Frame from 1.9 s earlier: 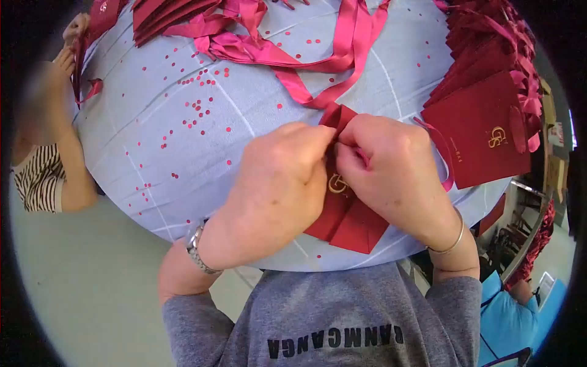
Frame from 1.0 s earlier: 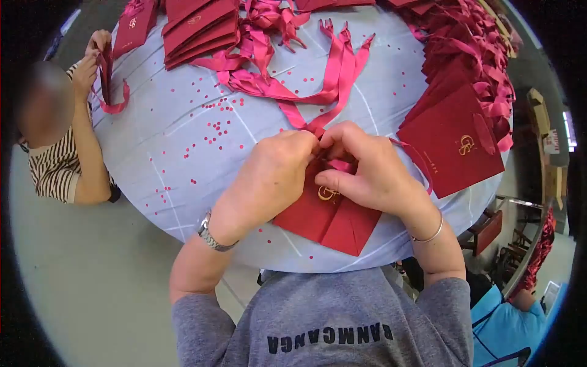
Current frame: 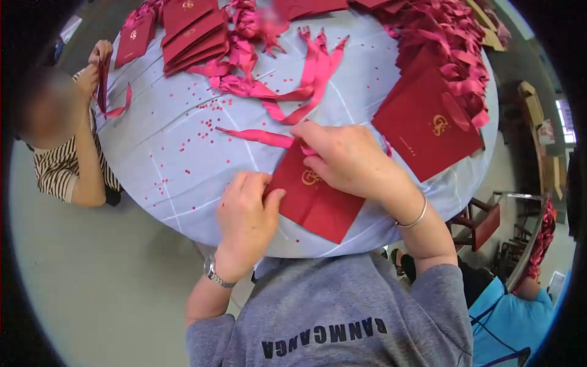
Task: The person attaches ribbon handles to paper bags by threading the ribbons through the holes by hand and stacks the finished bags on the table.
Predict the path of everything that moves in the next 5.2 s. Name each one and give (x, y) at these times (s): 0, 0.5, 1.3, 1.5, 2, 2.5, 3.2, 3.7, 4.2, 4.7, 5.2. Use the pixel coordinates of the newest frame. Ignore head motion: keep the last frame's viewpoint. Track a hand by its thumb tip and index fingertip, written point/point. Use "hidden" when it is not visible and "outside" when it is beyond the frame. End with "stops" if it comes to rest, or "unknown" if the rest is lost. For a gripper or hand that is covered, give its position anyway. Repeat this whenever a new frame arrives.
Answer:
red paper gift bag with gold logo: (316, 191) (313, 181) (312, 185) (299, 190) (287, 196) (286, 198) (293, 193) (294, 199) stops
pink satin ribbon: (303, 147) (340, 160) (300, 160) (307, 145) (298, 148) stops
left hand: (279, 192)/(268, 183) (266, 182)/(255, 177) (267, 177)/(271, 164) (262, 180)/(266, 168) (259, 181)/(260, 175) (257, 184)/(259, 175) (252, 185)/(255, 179) (259, 187)/(264, 183) (258, 189)/(260, 185) (256, 185)/(256, 181) (257, 186)/(261, 183)
right hand: (312, 158)/(301, 133) (402, 198)/(395, 190) (323, 211)/(322, 204) (290, 186)/(291, 178) (280, 189)/(285, 185) (284, 188)/(288, 184) (287, 200)/(289, 196) (281, 194)/(289, 190) (281, 189)/(292, 189) stops

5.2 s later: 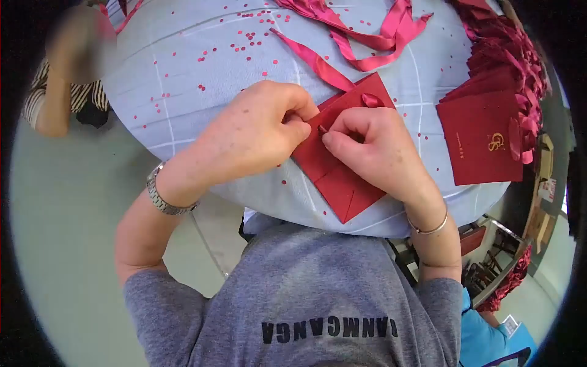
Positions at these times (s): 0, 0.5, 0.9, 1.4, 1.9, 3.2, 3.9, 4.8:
red paper gift bag with gold logo: (341, 161) (351, 165) (347, 159) (350, 159) (363, 132) (354, 144) (423, 106) (334, 139)
pink satin ribbon: (371, 101) (373, 100) (375, 100) (374, 102) (385, 111) (330, 93) (445, 29) (328, 43)
pink satin ribbon: (363, 65) (363, 65) (363, 65) (363, 65) (363, 65) (363, 65) hidden (427, 132)
left hand: (301, 129)/(305, 126) (308, 124)/(312, 115) (308, 125)/(308, 122) (310, 121)/(316, 117) (301, 129)/(301, 125) (324, 100)/(312, 90) (154, 92)/(147, 64) (315, 100)/(309, 81)
right hand: (330, 138)/(340, 141) (332, 137)/(342, 139) (336, 141)/(345, 144) (327, 141)/(337, 138) (335, 164)/(343, 154) (371, 187)/(396, 140) (448, 194)/(465, 167) (432, 121)/(434, 104)

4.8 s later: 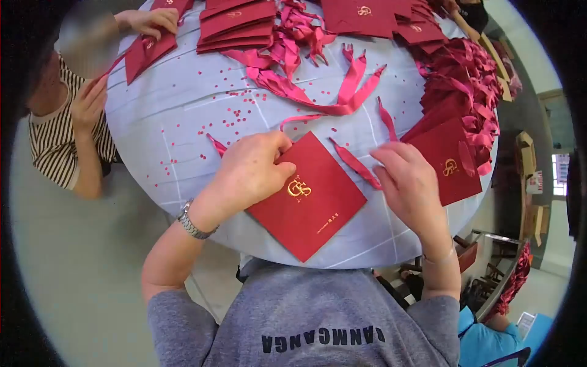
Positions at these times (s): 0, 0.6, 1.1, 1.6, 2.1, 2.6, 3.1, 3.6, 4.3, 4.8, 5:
red paper gift bag with gold logo: (305, 195) (300, 199) (298, 198) (300, 199) (301, 210) (304, 215) (304, 220) (318, 213) (318, 213) (312, 208) (309, 210)
pink satin ribbon: (295, 120) (294, 124) (289, 125) (294, 126) (298, 135) (296, 134) (293, 142) stops
pink satin ribbon: (374, 179) (389, 153) (386, 156) (385, 158) (386, 161) (317, 181) (314, 179) (327, 181) (334, 193) (326, 181) (328, 182)
left hand: (288, 167)/(284, 152) (293, 167)/(292, 158) (292, 170)/(295, 164) (298, 173)/(301, 165) (297, 171)/(303, 165) (295, 174)/(298, 169) (225, 158)/(229, 148) (269, 209)/(266, 196) (278, 201)/(268, 196) (279, 197)/(271, 193) (278, 198)/(272, 193)
right hand: (379, 169)/(378, 155) (325, 175)/(322, 165) (315, 170)/(319, 165) (317, 170)/(319, 163) (309, 180)/(312, 164) (310, 192)/(316, 146) (313, 194)/(310, 158) (391, 165)/(394, 162) (352, 233)/(363, 238) (313, 228)/(318, 224) (310, 238)/(315, 228)

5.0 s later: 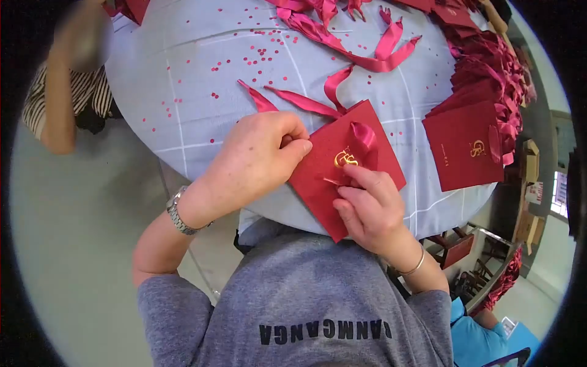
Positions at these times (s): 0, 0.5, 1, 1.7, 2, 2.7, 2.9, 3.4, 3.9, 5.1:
red paper gift bag with gold logo: (341, 167) (342, 168) (345, 168) (343, 171) (340, 171) (339, 177) (338, 175) (334, 176) (333, 176) (361, 152)
left hand: (305, 149)/(298, 144) (295, 158)/(292, 143) (296, 158)/(294, 144) (307, 145)/(307, 140) (309, 148)/(310, 145) (304, 150)/(303, 138) (306, 145)/(306, 140) (303, 145)/(302, 140) (305, 143)/(302, 138) (300, 143)/(310, 139)
right hand: (337, 201)/(345, 189) (338, 205)/(337, 189) (337, 229)/(341, 217) (334, 156)/(340, 151) (335, 160)/(339, 156) (333, 156)/(339, 154) (334, 155)/(338, 155) (329, 155)/(335, 155) (327, 158)/(332, 155) (337, 198)/(340, 156)

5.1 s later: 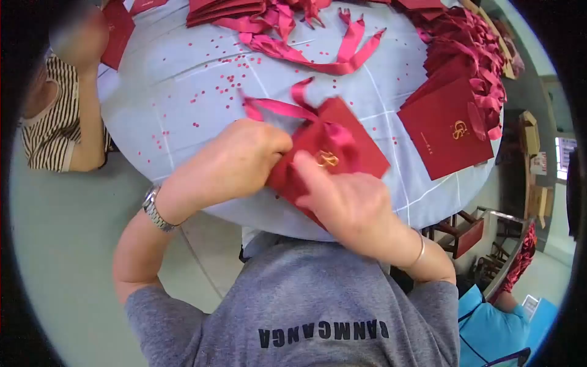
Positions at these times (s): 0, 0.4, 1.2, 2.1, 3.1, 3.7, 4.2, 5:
red paper gift bag with gold logo: (330, 156) (325, 162) (317, 161) (337, 187) (386, 204) (373, 211) (449, 130) (442, 101)
pink satin ribbon: (299, 92) (286, 92) (283, 91) (303, 96) (421, 122) (409, 138) (446, 52) hidden
pink satin ribbon: (339, 139) (343, 158) (295, 138) (329, 186) (408, 192) (403, 195) (478, 124) (468, 95)
left hand: (271, 157)/(280, 151) (266, 154)/(266, 156) (191, 111)/(192, 110) (295, 205)/(261, 156) (386, 203)/(379, 169) (370, 187)/(366, 161) (437, 126)/(440, 58) (433, 109)/(423, 62)
right hand: (312, 203)/(303, 163) (358, 187)/(362, 158) (356, 180)/(361, 146) (374, 168)/(374, 146) (433, 137)/(424, 142) (430, 163)/(423, 151) (472, 161)/(494, 154) (455, 130)/(494, 126)

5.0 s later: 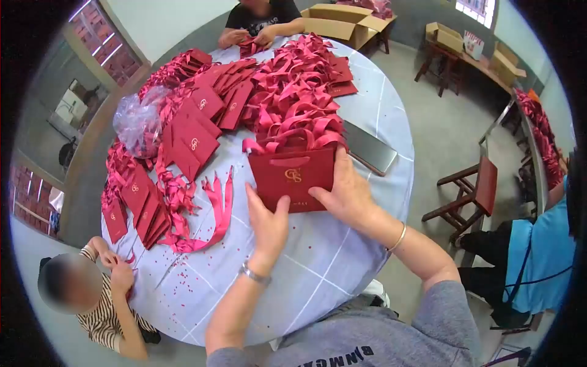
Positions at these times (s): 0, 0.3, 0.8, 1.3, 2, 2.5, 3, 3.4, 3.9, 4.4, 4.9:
red paper gift bag with gold logo: (293, 179) (295, 183) (294, 158) (292, 133) (282, 141) (282, 142) (289, 145) stops
pink satin ribbon: (290, 161) (289, 166) (295, 137) (291, 113) (282, 127) (274, 123) (279, 131) hidden hidden hidden hidden
stack of red gift bags with ribbon handles: (295, 110) (295, 110) (294, 92) (296, 80) (293, 86) (296, 90) stops
left hand: (287, 199)/(249, 179) (309, 243)/(296, 221) (339, 277)/(347, 251) (339, 277)/(346, 252) (339, 277)/(344, 251) (327, 262)/(323, 233) (267, 189)/(254, 171) (227, 329)/(219, 316) (286, 329)/(286, 324) (293, 319)/(290, 311) (294, 318)/(290, 309)
right hand: (316, 191)/(344, 140) (317, 191)/(303, 175) (300, 188)/(280, 172) (293, 162)/(277, 144) (288, 169)/(277, 154) (281, 139)/(278, 131) (307, 156)/(296, 147) (410, 241)/(406, 240) unknown

